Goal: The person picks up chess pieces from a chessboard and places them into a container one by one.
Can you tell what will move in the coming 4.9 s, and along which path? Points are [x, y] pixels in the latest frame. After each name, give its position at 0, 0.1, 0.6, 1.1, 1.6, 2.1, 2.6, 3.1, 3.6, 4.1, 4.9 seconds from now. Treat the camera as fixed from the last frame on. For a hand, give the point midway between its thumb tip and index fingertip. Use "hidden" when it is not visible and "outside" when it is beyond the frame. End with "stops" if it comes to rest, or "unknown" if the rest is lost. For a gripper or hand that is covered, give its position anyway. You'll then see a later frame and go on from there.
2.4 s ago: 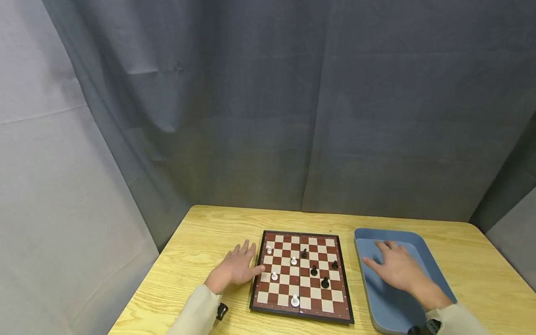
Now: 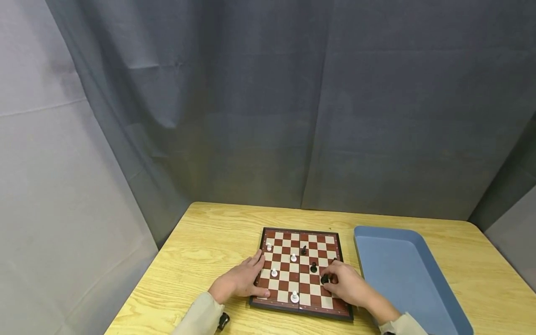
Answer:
black chess piece: [325, 279] [325, 278] [326, 275] [334, 264] [350, 253] [362, 249] [371, 247] [375, 248] [375, 250] [372, 252] [368, 257]
right hand: [326, 278] [327, 277] [327, 275] [336, 263] [351, 252] [362, 249] [371, 248] [375, 248] stops

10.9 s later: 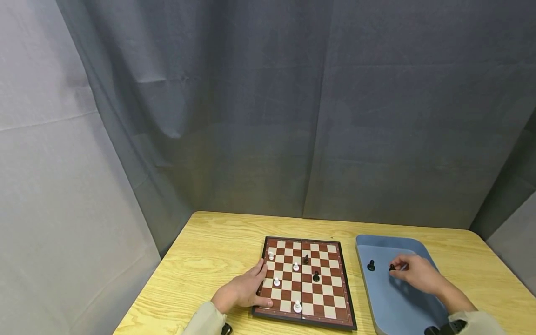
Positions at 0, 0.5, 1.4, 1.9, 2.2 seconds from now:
black chess piece: [393, 267] [393, 267] [379, 270] hidden hidden
right hand: [393, 267] [393, 268] [391, 265] [371, 263] [357, 262]

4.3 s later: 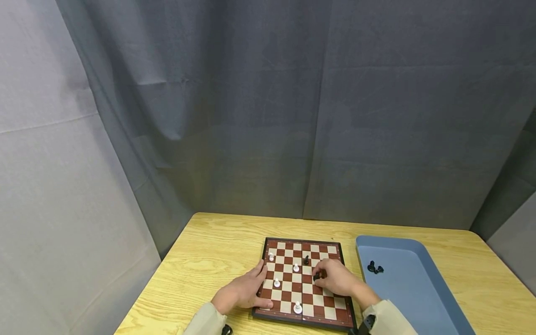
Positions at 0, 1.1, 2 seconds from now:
black chess piece: [317, 276] [325, 268] [337, 262]
right hand: [318, 277] [325, 268] [336, 261]

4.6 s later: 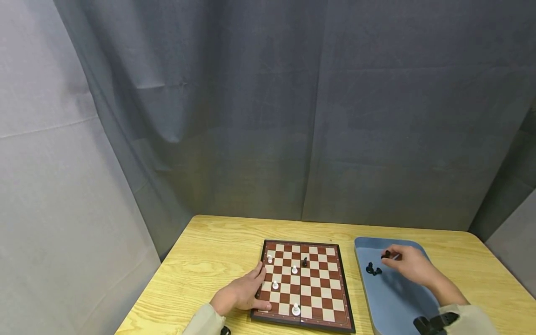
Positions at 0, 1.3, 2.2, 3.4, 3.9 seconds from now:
black chess piece: [386, 255] [395, 258] [393, 265] hidden hidden
right hand: [384, 257] [393, 259] [396, 258] [368, 248] [351, 250]

